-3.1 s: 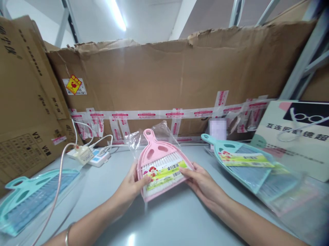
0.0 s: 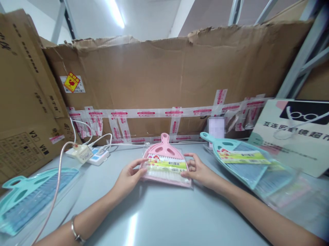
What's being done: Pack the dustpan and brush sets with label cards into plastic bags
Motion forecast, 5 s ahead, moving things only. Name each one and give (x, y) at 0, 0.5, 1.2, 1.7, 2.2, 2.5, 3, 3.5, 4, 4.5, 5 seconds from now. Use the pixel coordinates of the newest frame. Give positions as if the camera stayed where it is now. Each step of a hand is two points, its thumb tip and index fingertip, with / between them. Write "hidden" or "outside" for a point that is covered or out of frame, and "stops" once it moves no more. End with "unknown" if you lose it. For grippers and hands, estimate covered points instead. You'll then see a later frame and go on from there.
pink dustpan: (166, 164) (165, 157) (154, 172) (160, 167) (169, 174) (170, 173) (177, 162) (168, 169) (159, 167) (165, 174) (167, 183)
pink brush with white bristles: (165, 154) (165, 148) (148, 161) (155, 160) (159, 166) (163, 165) (170, 154) (160, 158) (156, 160) (161, 168) (170, 173)
green and yellow label card: (167, 163) (166, 160) (163, 176) (172, 168) (175, 172) (176, 170) (183, 164) (169, 174) (187, 166) (206, 212) (206, 212)
clear plastic bag: (164, 167) (164, 160) (164, 187) (164, 175) (158, 172) (144, 155) (72, 129) (66, 133) stops
left hand: (149, 168)/(149, 160) (147, 167)/(138, 146) (142, 160)/(136, 152) (144, 160)/(136, 170) (148, 167)/(143, 177) (125, 146)/(126, 152) (63, 139)/(47, 136) (150, 165)/(155, 160) (146, 163)/(149, 160) (156, 177)/(151, 157) (164, 196)/(163, 164)
right hand: (180, 172)/(184, 157) (182, 165)/(185, 148) (175, 168)/(175, 172) (178, 164)/(185, 160) (182, 161)/(191, 156) (184, 158)/(191, 155) (190, 154)/(193, 151) (180, 166)/(181, 162) (190, 158)/(186, 151) (170, 176)/(168, 156) (167, 177)/(163, 166)

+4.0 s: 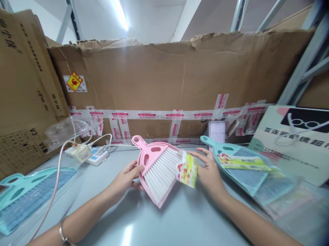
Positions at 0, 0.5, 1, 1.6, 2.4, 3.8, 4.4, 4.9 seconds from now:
pink dustpan: (158, 169) (164, 177) (167, 189) (125, 176) (119, 169) (108, 177) stops
pink brush with white bristles: (156, 162) (160, 170) (170, 176) (187, 160) (165, 200) stops
green and yellow label card: (187, 169) (205, 218) (205, 218) (205, 218) (208, 201) (204, 201) stops
teal dustpan: (240, 165) (240, 165) (240, 165) (240, 165) (240, 165) hidden (155, 164) (157, 164)
teal brush with blue bristles: (246, 173) (246, 173) (246, 173) (246, 173) (246, 173) hidden (159, 170) (162, 170)
green and yellow label card: (244, 163) (244, 163) (244, 163) (244, 163) (244, 163) hidden (160, 160) (163, 162)
clear plastic bag: (255, 178) (255, 178) (255, 178) (255, 178) (255, 178) hidden (163, 176) (165, 173)
left hand: (146, 165)/(148, 162) (155, 180)/(150, 159) (163, 200)/(163, 167) (124, 164)/(122, 160) (117, 193)/(134, 181) (149, 169)/(149, 160) (146, 164)/(143, 165) (148, 168)/(145, 165)
right hand: (190, 161)/(186, 154) (169, 179)/(168, 159) (166, 180)/(163, 169) (179, 165)/(175, 162) (196, 205)/(183, 191) unknown

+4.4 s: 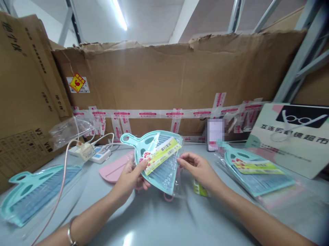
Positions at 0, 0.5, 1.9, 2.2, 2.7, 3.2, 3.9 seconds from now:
teal dustpan: (157, 159) (159, 159) (174, 162) (166, 164) (156, 157) (130, 161) (119, 162)
teal brush with blue bristles: (161, 164) (164, 164) (177, 165) (170, 165) (189, 153) (167, 163) (168, 165)
green and yellow label card: (161, 154) (164, 156) (177, 156) (185, 147) (202, 171) stops
clear plastic bag: (166, 167) (167, 164) (59, 148) stops
teal dustpan: (254, 172) (254, 172) (254, 172) (254, 172) (254, 172) (254, 172) (247, 169)
teal brush with blue bristles: (260, 178) (260, 178) (260, 178) (260, 178) (260, 178) (260, 178) (252, 175)
green and yellow label card: (257, 167) (257, 167) (257, 167) (257, 167) (257, 167) (257, 167) (250, 165)
clear plastic bag: (267, 184) (267, 184) (267, 184) (267, 184) (267, 184) (267, 184) (256, 181)
left hand: (149, 159)/(145, 161) (151, 163)/(148, 161) (152, 159)/(148, 140) (151, 163)/(151, 153) (145, 163)/(141, 152) (127, 164)/(130, 166) (129, 170)/(136, 172)
right hand: (178, 159)/(180, 162) (180, 161)/(184, 161) (183, 158)/(181, 157) (192, 151)/(191, 149) (186, 162)/(181, 157) (172, 172)/(158, 166) (248, 153)/(256, 156)

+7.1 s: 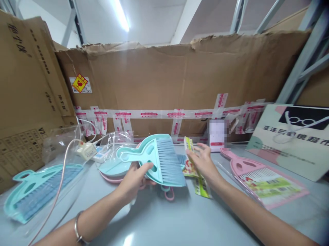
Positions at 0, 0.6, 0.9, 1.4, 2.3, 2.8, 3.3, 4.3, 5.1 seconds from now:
teal dustpan: (157, 160) (153, 162) (124, 153) (131, 156) (128, 154) (130, 154) (130, 154) (117, 156) (117, 156)
teal brush with blue bristles: (162, 161) (177, 154) (168, 161) (171, 164) stops
green and yellow label card: (190, 152) (205, 168) stops
pink dustpan: (262, 180) (262, 180) (262, 180) (254, 179) (244, 184) (251, 188) (237, 183) (160, 157) (160, 172)
pink brush with white bristles: (252, 172) (252, 172) (252, 172) (246, 173) (238, 179) (241, 181) (219, 174) (160, 153) (158, 169)
green and yellow label card: (270, 186) (270, 186) (270, 186) (262, 189) (280, 214) (302, 223) (305, 225) stops
clear plastic bag: (270, 191) (270, 191) (270, 191) (259, 190) (241, 177) (243, 182) (221, 170) (141, 130) (80, 129)
left hand: (155, 164)/(154, 161) (143, 158)/(140, 150) (134, 152)/(126, 148) (117, 160)/(122, 162) (128, 148)/(130, 144) (132, 151)/(136, 146) (131, 151)/(135, 148) (142, 151)/(143, 145) (143, 162)/(149, 150)
right hand: (184, 151)/(194, 145) (182, 162)/(176, 155) (178, 169)/(164, 169) (231, 156)/(234, 154) (224, 141)/(225, 143) (234, 163)/(242, 156) unknown

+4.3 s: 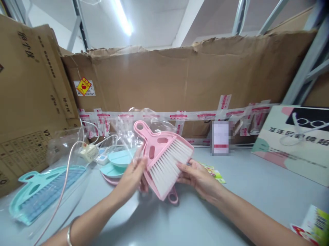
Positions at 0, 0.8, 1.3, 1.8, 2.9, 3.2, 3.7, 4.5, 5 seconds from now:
pink dustpan: (164, 161) (163, 178) (169, 188) (130, 140) (128, 155) (131, 154) (163, 176) (163, 180) (161, 175)
pink brush with white bristles: (162, 156) (161, 172) (173, 184) (176, 154) (175, 160) (175, 160) (175, 160) (182, 157) (186, 155)
green and yellow label card: (314, 227) (314, 227) (314, 227) (314, 227) (297, 225) (232, 197) (229, 195) stops
clear plastic bag: (144, 133) (84, 132) stops
left hand: (145, 153)/(145, 147) (146, 165)/(152, 152) (168, 196)/(168, 174) (127, 145)/(118, 138) (136, 162)/(138, 161) (131, 160)/(137, 160) (141, 183)/(142, 184) (151, 168)/(155, 160) (146, 161)/(148, 155)
right hand: (177, 163)/(178, 161) (177, 168)/(174, 164) (168, 188)/(165, 174) (182, 164)/(172, 161) (288, 239)/(271, 221) (220, 186)/(217, 170) (185, 147)/(179, 134) (185, 155)/(179, 160) (188, 156)/(182, 152)

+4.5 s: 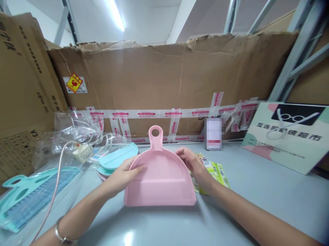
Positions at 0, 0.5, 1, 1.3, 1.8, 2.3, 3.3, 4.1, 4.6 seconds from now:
pink dustpan: (159, 176) (158, 169) (157, 169) (156, 174) (166, 188) (172, 190) (177, 196) (166, 179) (159, 172)
pink brush with white bristles: (178, 154) (181, 152) (188, 136) (201, 150) (167, 175) (169, 177) (174, 185) (163, 169) (156, 161)
green and yellow label card: (220, 176) (220, 176) (220, 176) (220, 176) (220, 176) (220, 176) (220, 176) (226, 131) (163, 178)
left hand: (147, 165)/(151, 157) (142, 159)/(144, 153) (142, 158)/(146, 152) (146, 163)/(150, 155) (155, 169)/(161, 163) (160, 173)/(165, 174) (163, 176)/(167, 177) (151, 165)/(153, 161) (149, 163)/(150, 159)
right hand: (180, 152)/(175, 157) (183, 152)/(177, 149) (199, 137)/(196, 136) (205, 136)/(204, 137) (174, 158)/(172, 161) (172, 158)/(173, 152) (185, 150)/(179, 151) (224, 130)/(226, 137) (167, 167)/(169, 164)

